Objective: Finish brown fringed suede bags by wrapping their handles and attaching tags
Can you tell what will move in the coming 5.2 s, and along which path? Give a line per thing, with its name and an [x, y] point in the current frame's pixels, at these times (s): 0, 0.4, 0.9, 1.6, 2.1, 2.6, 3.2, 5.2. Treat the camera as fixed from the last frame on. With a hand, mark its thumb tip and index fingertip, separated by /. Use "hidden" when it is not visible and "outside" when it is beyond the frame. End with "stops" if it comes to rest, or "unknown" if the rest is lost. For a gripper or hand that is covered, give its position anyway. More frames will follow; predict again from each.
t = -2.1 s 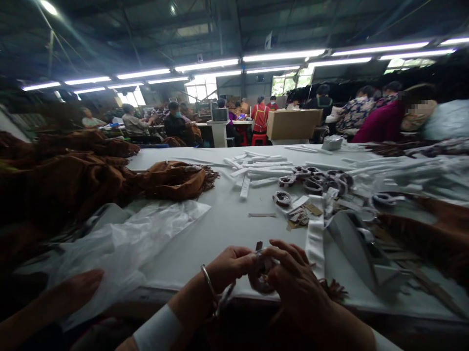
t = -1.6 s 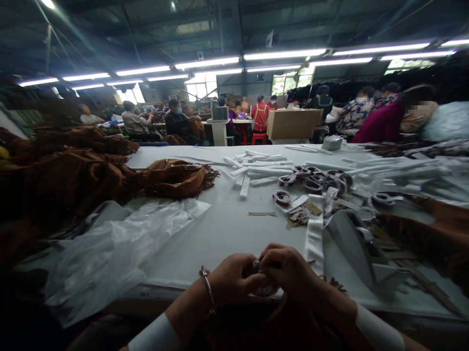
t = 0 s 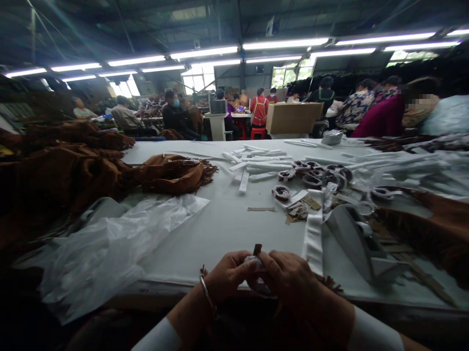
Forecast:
brown fringed suede bag: [271, 330] [271, 330] [271, 330] [271, 330] [271, 330] [271, 330] [271, 330] [312, 321]
coiled brown strap in white wrap: [259, 276] [257, 273] [261, 278] [260, 282] [260, 280] [259, 284] [260, 286] [264, 252]
left hand: [260, 262]/[264, 271] [262, 258]/[262, 262] [259, 261]/[260, 272] [263, 269]/[262, 282] [259, 270]/[262, 278] [262, 278]/[264, 282] [258, 270]/[263, 280] [262, 250]/[257, 248]
right hand: [264, 269]/[258, 262] [263, 265]/[257, 258] [260, 259]/[257, 247] [259, 270]/[258, 276] [257, 273]/[251, 269] [259, 273]/[253, 275] [262, 275]/[254, 277] unknown

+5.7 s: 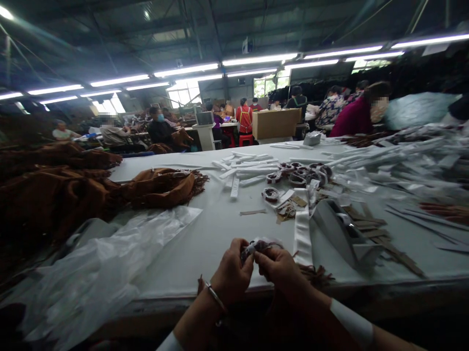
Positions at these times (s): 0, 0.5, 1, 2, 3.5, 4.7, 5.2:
brown fringed suede bag: [286, 320] [281, 321] [285, 322] [293, 321] [278, 322] [284, 225] [283, 221]
coiled brown strap in white wrap: [253, 253] [255, 254] [253, 253] [256, 264] [238, 222] [252, 203] [252, 202]
left hand: [253, 256]/[250, 251] [250, 259]/[250, 251] [253, 254]/[252, 252] [254, 255]/[255, 255] [238, 213]/[233, 216] [251, 195]/[243, 201] [254, 199]/[248, 202]
right hand: [254, 252]/[260, 268] [250, 249]/[256, 262] [254, 254]/[254, 263] [258, 262]/[247, 250] [302, 276]/[299, 251] unknown

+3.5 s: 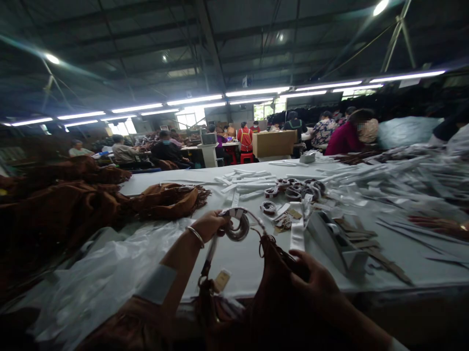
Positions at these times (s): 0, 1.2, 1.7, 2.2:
brown fringed suede bag: [267, 307] [274, 231] [273, 228] [275, 236]
coiled brown strap in white wrap: [236, 225] [248, 212] [249, 212] [246, 218]
left hand: [235, 217]/[232, 221] [248, 205]/[241, 211] [251, 209]/[245, 211] [252, 208]/[247, 215]

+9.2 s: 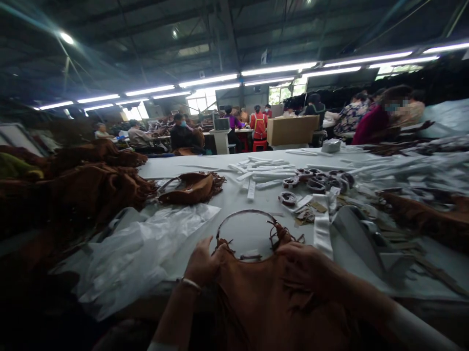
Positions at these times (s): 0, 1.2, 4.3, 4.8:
brown fringed suede bag: [260, 302] [254, 296] [284, 342] [295, 344]
left hand: [222, 248]/[215, 241] [227, 249]/[230, 251] [268, 298]/[267, 297] [264, 307]/[261, 314]
right hand: [281, 266]/[265, 254] [246, 261]/[243, 261] [257, 306]/[248, 301] [255, 323]/[250, 332]

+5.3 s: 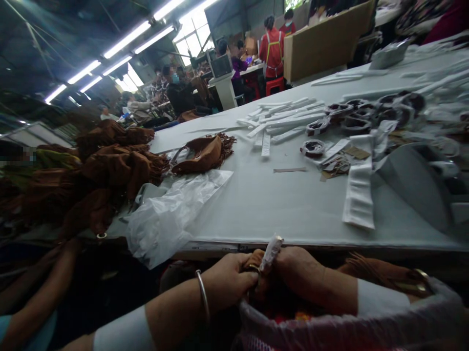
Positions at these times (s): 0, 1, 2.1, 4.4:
brown fringed suede bag: [308, 297] [309, 297] [314, 308] [291, 205]
left hand: [263, 284]/[272, 277] [253, 283]/[261, 286] [269, 297]/[267, 282] unknown

